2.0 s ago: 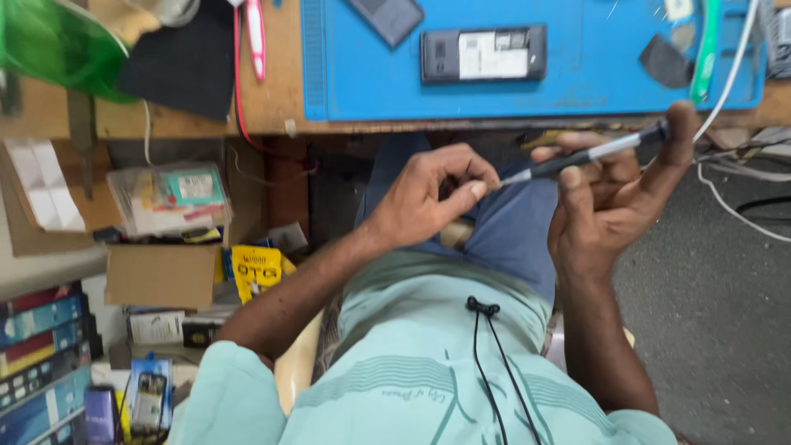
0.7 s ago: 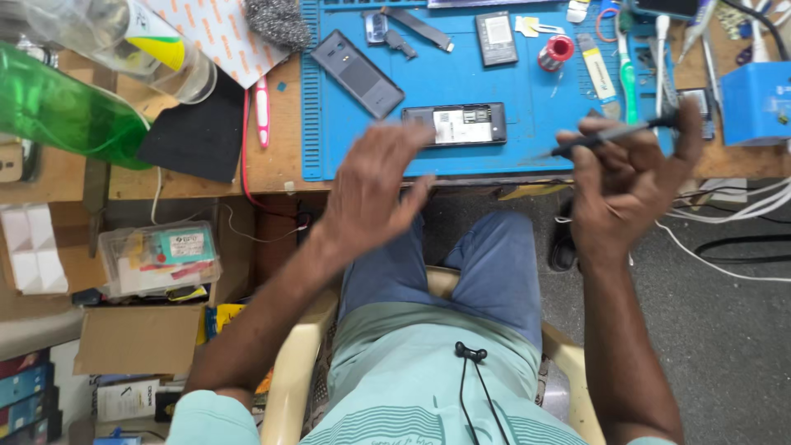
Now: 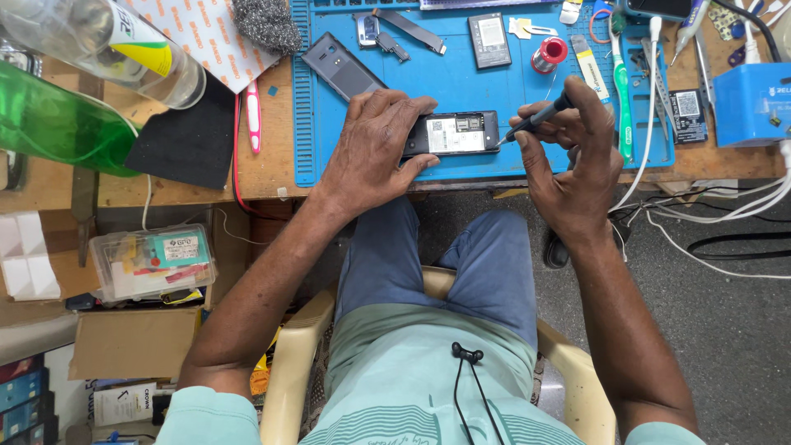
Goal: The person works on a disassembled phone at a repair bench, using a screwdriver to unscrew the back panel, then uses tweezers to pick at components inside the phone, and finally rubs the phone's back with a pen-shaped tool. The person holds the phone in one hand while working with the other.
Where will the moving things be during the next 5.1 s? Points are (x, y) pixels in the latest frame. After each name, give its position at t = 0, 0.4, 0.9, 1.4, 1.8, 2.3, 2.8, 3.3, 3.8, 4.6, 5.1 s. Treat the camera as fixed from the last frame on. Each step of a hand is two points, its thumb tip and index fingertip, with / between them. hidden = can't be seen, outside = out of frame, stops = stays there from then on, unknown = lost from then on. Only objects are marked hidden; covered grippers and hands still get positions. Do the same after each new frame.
black precision screwdriver: (536, 119) (542, 113) (532, 107) (532, 108) (535, 102) (536, 84) (533, 83) (559, 59) (594, 42) (570, 50) (569, 49)
black phone with open back: (450, 133) (450, 133) (450, 133) (450, 133) (450, 133) (450, 133) (450, 133) (466, 82) (486, 64) (477, 85) (477, 85)
left hand: (437, 163)/(431, 101) (444, 165)/(436, 102) (438, 162)/(431, 99) (440, 163)/(434, 98) (460, 152)/(468, 90) (520, 118)/(537, 56) (520, 113)/(549, 30) (424, 127)/(434, 55) (455, 103)/(463, 45) (557, 77)/outside (558, 98)/(576, 2)
right hand: (520, 131)/(572, 86) (513, 128)/(575, 76) (507, 126)/(547, 66) (511, 128)/(542, 66) (513, 128)/(548, 58) (531, 97)/(553, 24) (527, 97)/(553, 27) (532, 73)/outside (576, 55)/outside (557, 76)/outside (561, 59)/outside

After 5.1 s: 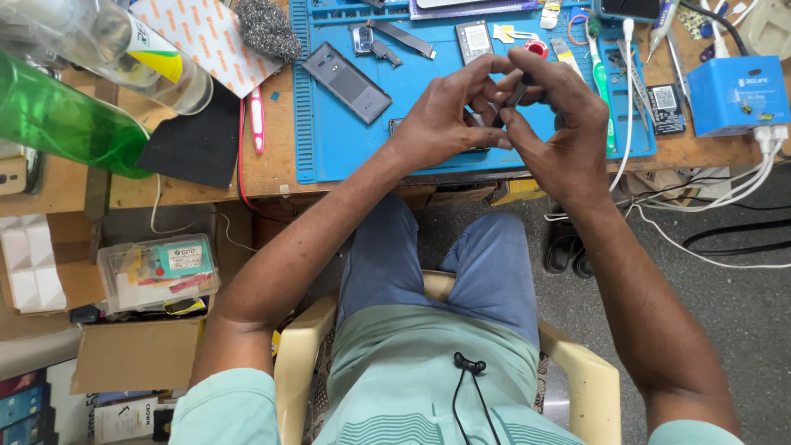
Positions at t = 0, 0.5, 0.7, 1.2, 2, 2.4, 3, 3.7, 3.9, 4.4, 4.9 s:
black precision screwdriver: (508, 104) (501, 109) (516, 100) (547, 46) (506, 74) (506, 63) (512, 43) (517, 42) (516, 44) (515, 34) (516, 32)
left hand: (505, 138)/(513, 67) (490, 144)/(502, 78) (464, 126)/(472, 106) (454, 94)/(454, 92) (468, 166)/(459, 111) (485, 126)/(488, 76) (511, 73)/(527, 11) (514, 76)/(533, 1) (508, 88)/(513, 19) (515, 76)/outside (508, 73)/(503, 49)
right hand: (501, 111)/(514, 57) (495, 128)/(519, 57) (498, 117)/(549, 41) (522, 60)/outside (481, 88)/(524, 22) (494, 65)/outside (502, 46)/outside (500, 49)/outside (508, 53)/outside (507, 50)/outside (505, 48)/outside

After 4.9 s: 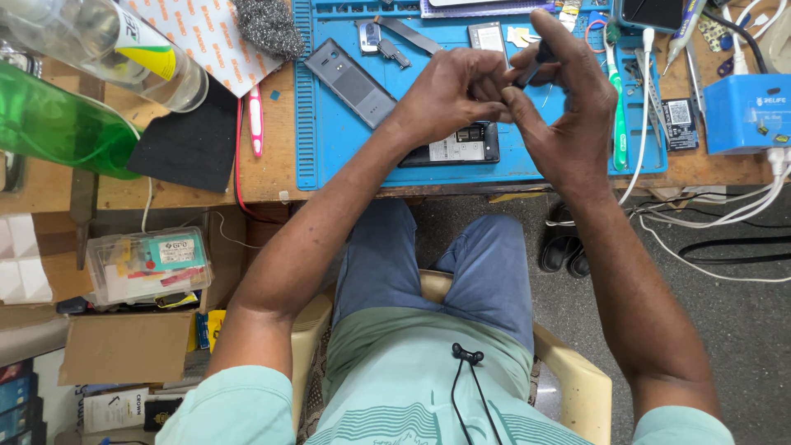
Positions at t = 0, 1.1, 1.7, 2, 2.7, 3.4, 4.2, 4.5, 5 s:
black precision screwdriver: (519, 80) (492, 91) (495, 89) (494, 87) (478, 89) (482, 71) (470, 84) stops
left hand: (511, 112)/(507, 90) (429, 176)/(429, 102) (436, 180)/(435, 106) (436, 180)/(435, 103) (433, 177)/(434, 103) (476, 105)/(494, 33) (465, 102)/(473, 49) (469, 108)/(483, 48) (473, 119)/(476, 62)
right hand: (509, 92)/(540, 24) (480, 95)/(527, 34) (475, 99)/(513, 40) (474, 96)/(514, 39) (469, 98)/(485, 36) (464, 88)/(492, 20) (457, 97)/(476, 36) (461, 98)/(481, 32) (461, 100)/(481, 32)

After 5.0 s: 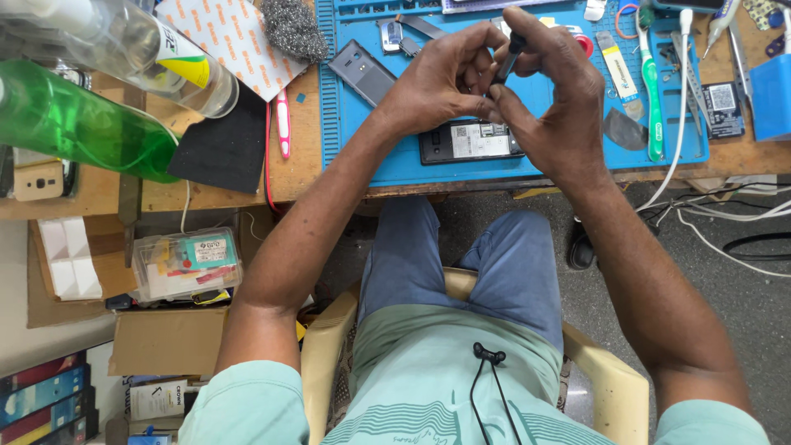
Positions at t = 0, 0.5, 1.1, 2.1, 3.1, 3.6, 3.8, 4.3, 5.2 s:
black precision screwdriver: (502, 74) (521, 67) (562, 54) (445, 80) (442, 69) (430, 64) (432, 58) stops
left hand: (502, 114)/(507, 55) (474, 107)/(479, 95) (474, 90)/(485, 69) (440, 168)/(424, 75) (437, 147)/(428, 63) (446, 89)/(435, 43) (443, 83)/(438, 30) (440, 82)/(429, 26) (430, 79)/(428, 18)
right hand: (490, 94)/(512, 21) (510, 79)/(561, 6) (543, 63)/(624, 1) (433, 89)/(454, 32) (434, 77)/(436, 9) (419, 73)/(412, 3) (423, 83)/(424, 6) (414, 64)/outside (413, 67)/outside

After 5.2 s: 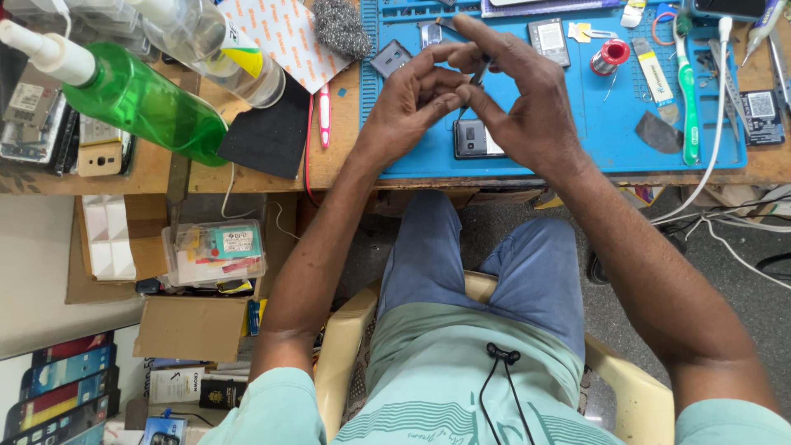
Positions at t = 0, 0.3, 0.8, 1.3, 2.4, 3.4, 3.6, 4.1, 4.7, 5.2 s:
black precision screwdriver: (475, 80) (467, 78) (466, 78) (503, 63) (481, 82) (488, 75) (518, 56) (491, 110) (482, 119) (479, 114)
left hand: (469, 103)/(470, 50) (467, 104)/(466, 46) (474, 115)/(470, 59) (463, 99)/(468, 72) (467, 169)/(466, 88) (461, 102)/(472, 68) (464, 112)/(472, 97) (457, 169)/(463, 108) (461, 165)/(465, 113) (488, 141)/(481, 77)
right hand: (456, 93)/(467, 27) (462, 88)/(460, 27) (461, 98)/(471, 22) (494, 76)/(530, 8) (466, 91)/(484, 35) (483, 87)/(507, 12) (502, 69)/outside (478, 127)/(501, 62) (465, 134)/(479, 76) (463, 136)/(473, 72)

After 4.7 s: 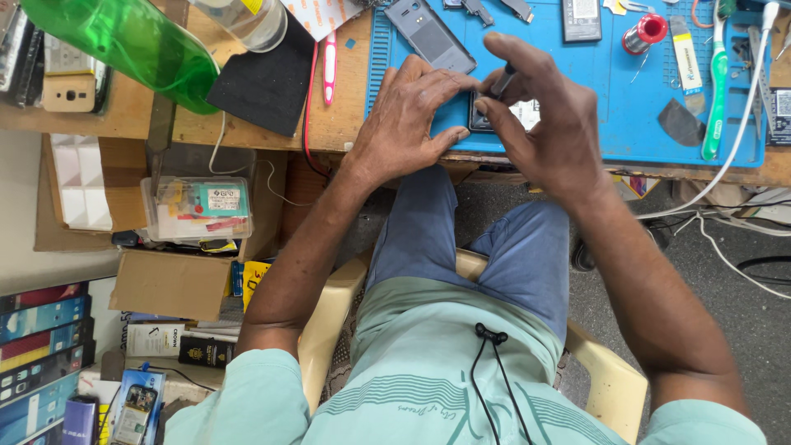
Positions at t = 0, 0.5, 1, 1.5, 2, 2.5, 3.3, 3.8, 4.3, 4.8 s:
black precision screwdriver: (497, 89) (493, 84) (495, 78) (494, 84) (494, 82) (502, 79) (511, 49) (508, 49) (504, 55) (503, 53)
left hand: (466, 137)/(477, 81) (497, 115)/(497, 43) (497, 118)/(501, 38) (490, 117)/(488, 37) (488, 113)/(499, 38) (457, 94)/(473, 52) (474, 137)/(472, 51) (476, 137)/(470, 54) (476, 145)/(473, 61) (478, 148)/(474, 62)
right hand: (476, 104)/(501, 40) (475, 107)/(496, 34) (482, 94)/(498, 23) (476, 98)/(495, 27) (495, 92)/(498, 30) (495, 94)/(519, 14) (502, 53)/outside (494, 56)/outside (494, 64)/outside (498, 72)/outside

